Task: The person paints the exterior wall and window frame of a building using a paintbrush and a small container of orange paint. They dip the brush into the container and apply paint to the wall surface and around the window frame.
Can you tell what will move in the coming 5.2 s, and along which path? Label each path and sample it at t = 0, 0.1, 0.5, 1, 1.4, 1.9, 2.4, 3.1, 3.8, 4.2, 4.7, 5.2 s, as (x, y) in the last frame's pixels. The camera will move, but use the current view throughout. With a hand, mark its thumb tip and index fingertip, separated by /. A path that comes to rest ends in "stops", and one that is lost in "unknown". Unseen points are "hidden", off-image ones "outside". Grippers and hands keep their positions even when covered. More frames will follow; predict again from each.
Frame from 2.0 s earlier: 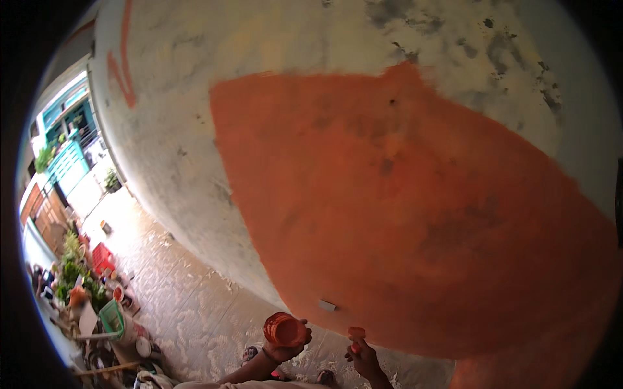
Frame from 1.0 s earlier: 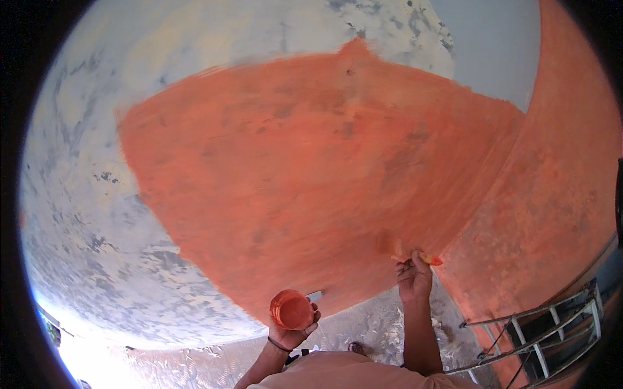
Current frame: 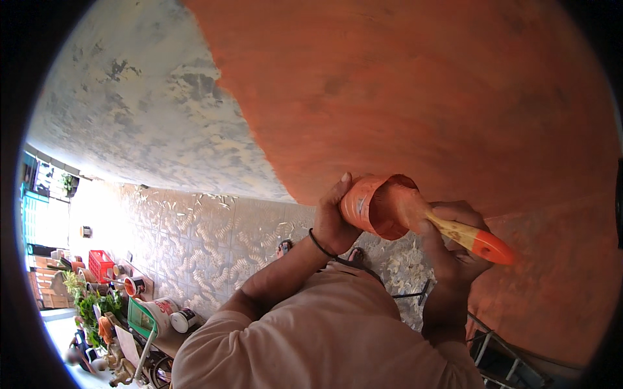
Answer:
small orange paint container: (380, 206) (376, 208) (371, 215) (367, 206) (367, 201) (367, 199) (358, 193) (323, 189) (249, 189) stops
paintbrush with orange-tipped handle: (436, 222) (420, 217) (397, 218) (429, 212) (438, 207) (431, 210) (464, 159) hidden hidden hidden hidden hidden
left hand: (341, 171)/(376, 175) (336, 173)/(371, 177) (332, 178)/(366, 181) (329, 175)/(363, 178) (329, 173)/(363, 175) (330, 173)/(364, 175) (329, 172)/(360, 173) (288, 173)/(320, 168) (221, 173)/(250, 167) (224, 170)/(253, 167) (224, 171)/(251, 167) (221, 174)/(249, 169)
right hand: (423, 225)/(438, 212) (408, 221)/(420, 210) (387, 220)/(397, 210) (425, 219)/(442, 206) (446, 213)/(457, 202) (455, 212)/(456, 201) (493, 173)/(487, 165) unknown

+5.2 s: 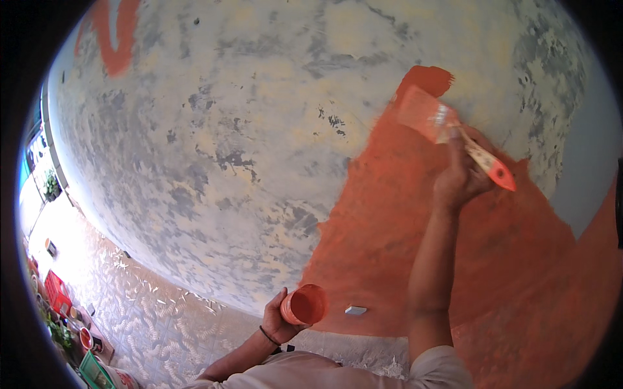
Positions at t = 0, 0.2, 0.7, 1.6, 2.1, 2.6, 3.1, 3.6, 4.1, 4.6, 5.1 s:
small orange paint container: (304, 305) (303, 305) (308, 304) (325, 305) (301, 305) (295, 307) (290, 306) stops
paintbrush with orange-tipped handle: (452, 129) (465, 119) (461, 102) (498, 110) (502, 103) (499, 89) (474, 72) (456, 105) (514, 47) (485, 132) (496, 142)
left hand: (281, 289)/(304, 290) (279, 287)/(303, 288) (286, 286)/(309, 289) (302, 290)/(324, 290) (277, 290)/(301, 289) (271, 291)/(297, 291) (265, 291)/(291, 291) (265, 289)/(290, 289) (270, 286)/(294, 287) stops
right hand: (459, 132)/(466, 130) (477, 123)/(480, 120) (467, 101)/(473, 99) (492, 99)/(498, 94) (502, 93)/(504, 93) (501, 82)/(504, 85) (478, 65)/(479, 66) (453, 105)/(453, 98) (509, 40)/(511, 32) (494, 129)/(493, 130) (495, 134)/(500, 133)

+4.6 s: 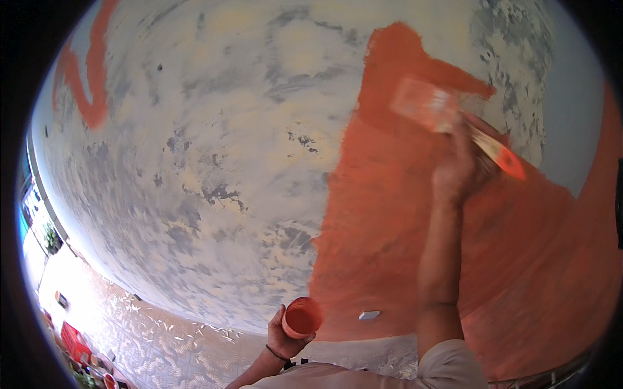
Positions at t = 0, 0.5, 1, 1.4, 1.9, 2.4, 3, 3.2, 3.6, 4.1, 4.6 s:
small orange paint container: (303, 318) (301, 322) (308, 324) (316, 324) (316, 323) (313, 323) (307, 319) (315, 320) (306, 324) (316, 328) (314, 328)
paintbrush with orange-tipped handle: (455, 120) (470, 126) (506, 145) (448, 136) (416, 160) (456, 64) (493, 86) (407, 46) (523, 101) (441, 62) (350, 241)
left hand: (279, 305)/(301, 302) (281, 309)/(300, 306) (288, 312)/(308, 309) (296, 310)/(316, 310) (296, 309)/(317, 309) (292, 310)/(313, 309) (287, 306)/(308, 305) (295, 308)/(316, 309) (290, 314)/(308, 311) (296, 315)/(317, 315) (293, 314)/(313, 312)
right hand: (463, 115)/(463, 116) (468, 118)/(472, 116) (501, 131)/(503, 130) (442, 133)/(448, 127) (420, 154)/(417, 146) (460, 54)/(464, 58) (485, 79)/(491, 79) (390, 44)/(398, 39) (516, 85)/(523, 90) (430, 71)/(430, 64) (350, 251)/(348, 250)

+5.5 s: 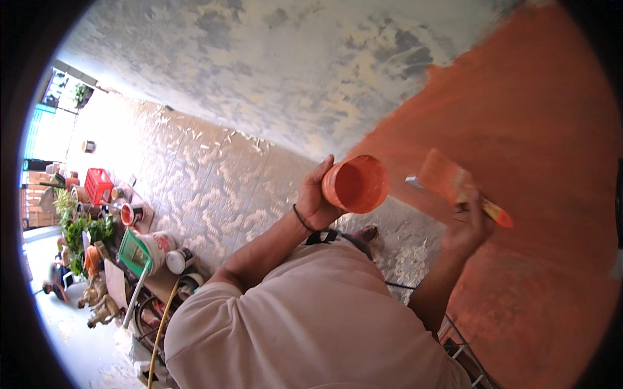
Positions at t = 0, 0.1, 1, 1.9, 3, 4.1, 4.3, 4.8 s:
small orange paint container: (355, 184) (359, 187) hidden (363, 187) (364, 175) (396, 185) (408, 185) (421, 193)
paintbrush with orange-tipped handle: (465, 191) (470, 202) (393, 194) (428, 196) (590, 211) hidden hidden hidden
right hand: (472, 193)/(475, 187) (486, 211)/(490, 201) (382, 201)/(397, 190) (434, 205)/(447, 194) (589, 233)/(589, 231) unknown

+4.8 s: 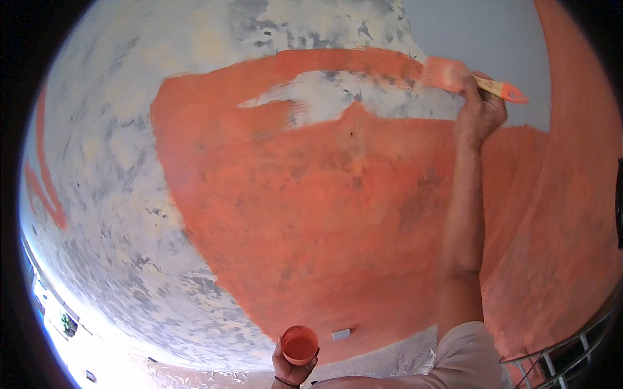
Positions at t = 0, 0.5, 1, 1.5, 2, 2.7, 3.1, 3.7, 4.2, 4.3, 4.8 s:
small orange paint container: (299, 345) (311, 342) (310, 344) (310, 343) (310, 343) (313, 341) (315, 340) (291, 344) (271, 351) stops
paintbrush with orange-tipped handle: (471, 80) (465, 87) (471, 91) (434, 94) (433, 113) (503, 110) (364, 127) (464, 108) (182, 180) (175, 178) (384, 78)
left hand: (282, 339)/(299, 333) (288, 335)/(312, 329) (293, 337)/(311, 332) (292, 337)/(312, 331) (294, 337)/(313, 332) (297, 335)/(315, 330) (294, 332)/(316, 327) (275, 339)/(292, 333) (253, 344)/(270, 339) (252, 345)/(269, 341) (252, 342)/(273, 337)
right hand: (466, 73)/(471, 72) (467, 82)/(469, 84) (470, 83)/(472, 86) (433, 92)/(437, 83) (428, 110)/(430, 104) (503, 102)/(505, 102) (360, 125)/(363, 119) (452, 94)/(458, 94) (191, 174)/(173, 174) (176, 180)/(167, 176) (372, 72)/(380, 68)

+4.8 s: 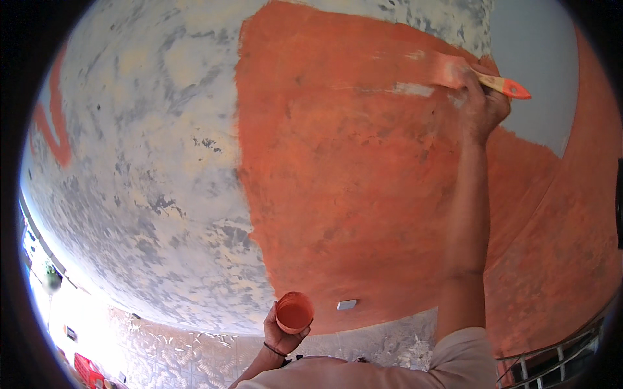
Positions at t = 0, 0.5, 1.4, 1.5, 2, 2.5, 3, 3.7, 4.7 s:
small orange paint container: (294, 312) (292, 315) (301, 315) (307, 313) (299, 316) (301, 315) (287, 316) (288, 312) (316, 321)
paintbrush with orange-tipped handle: (473, 77) (348, 115) (488, 88) (427, 122) (471, 87) (363, 140) (355, 84) (311, 168) (480, 112)
left hand: (272, 303)/(295, 298) (269, 304)/(291, 301) (279, 302)/(301, 301) (286, 302)/(308, 301) (278, 307)/(300, 304) (279, 303)/(302, 301) (267, 309)/(285, 301) (270, 305)/(289, 299) (294, 308)/(316, 307)
right hand: (467, 69)/(471, 67) (345, 114)/(341, 113) (477, 83)/(482, 78) (429, 109)/(429, 103) (470, 82)/(470, 77) (360, 139)/(353, 137) (354, 88)/(355, 83) (312, 157)/(313, 149) (479, 117)/(481, 113)

